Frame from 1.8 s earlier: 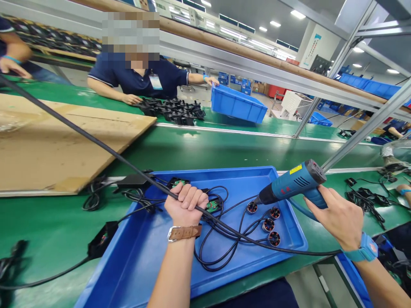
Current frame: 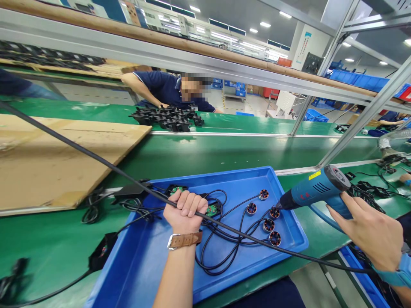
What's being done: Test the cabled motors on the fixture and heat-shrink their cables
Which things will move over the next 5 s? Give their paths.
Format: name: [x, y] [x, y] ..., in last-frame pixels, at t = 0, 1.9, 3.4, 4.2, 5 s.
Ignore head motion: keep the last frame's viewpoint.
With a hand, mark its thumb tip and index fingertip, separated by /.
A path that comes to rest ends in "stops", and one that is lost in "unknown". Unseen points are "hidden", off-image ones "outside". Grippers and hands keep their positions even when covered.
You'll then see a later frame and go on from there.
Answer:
blue heat gun: [315, 188] hidden [310, 195] [309, 207] [309, 207]
black heat gun power cord: [185, 209] [175, 210] [180, 211] [175, 219] [175, 218]
left hand: [182, 191]/[176, 210] [174, 192]/[172, 210] [172, 195]/[170, 210] [165, 198]/[166, 213] [166, 198]/[166, 213]

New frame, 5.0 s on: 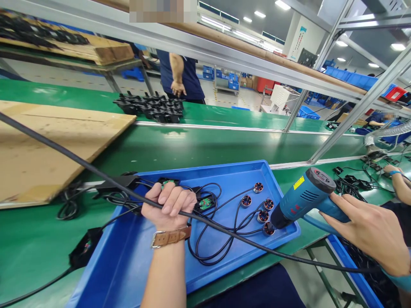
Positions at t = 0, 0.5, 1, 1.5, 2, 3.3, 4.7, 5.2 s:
blue heat gun: [303, 197] [300, 193] [303, 183] [303, 184] [307, 178] [298, 170] hidden [297, 56]
black heat gun power cord: [169, 209] [168, 209] [168, 209] [168, 208] [169, 208] [167, 207] hidden [158, 167]
right hand: [326, 211]/[330, 198] [323, 207]/[327, 194] [323, 198]/[330, 185] [324, 198]/[331, 186] [323, 193]/[332, 181] [311, 183]/[320, 172] unknown

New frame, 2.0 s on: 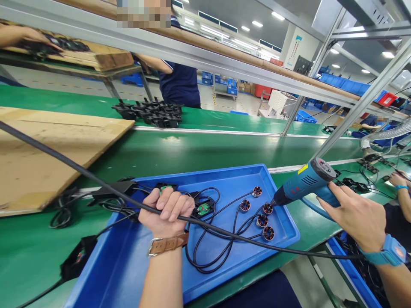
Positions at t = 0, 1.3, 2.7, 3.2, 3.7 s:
blue heat gun: [305, 181] [296, 173] hidden [293, 65] [291, 63]
black heat gun power cord: [167, 214] [166, 213] hidden [156, 172] [156, 172]
right hand: [320, 196]/[329, 184] [309, 186]/[317, 176] unknown

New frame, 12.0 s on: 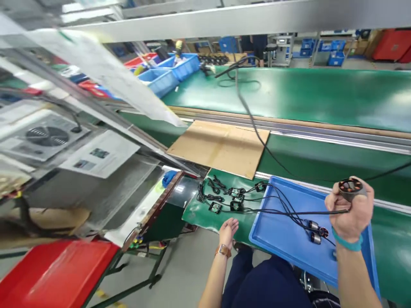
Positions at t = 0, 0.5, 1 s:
left hand: [232, 221]/[233, 219] [212, 203]/[226, 202] [107, 233]/[123, 232]

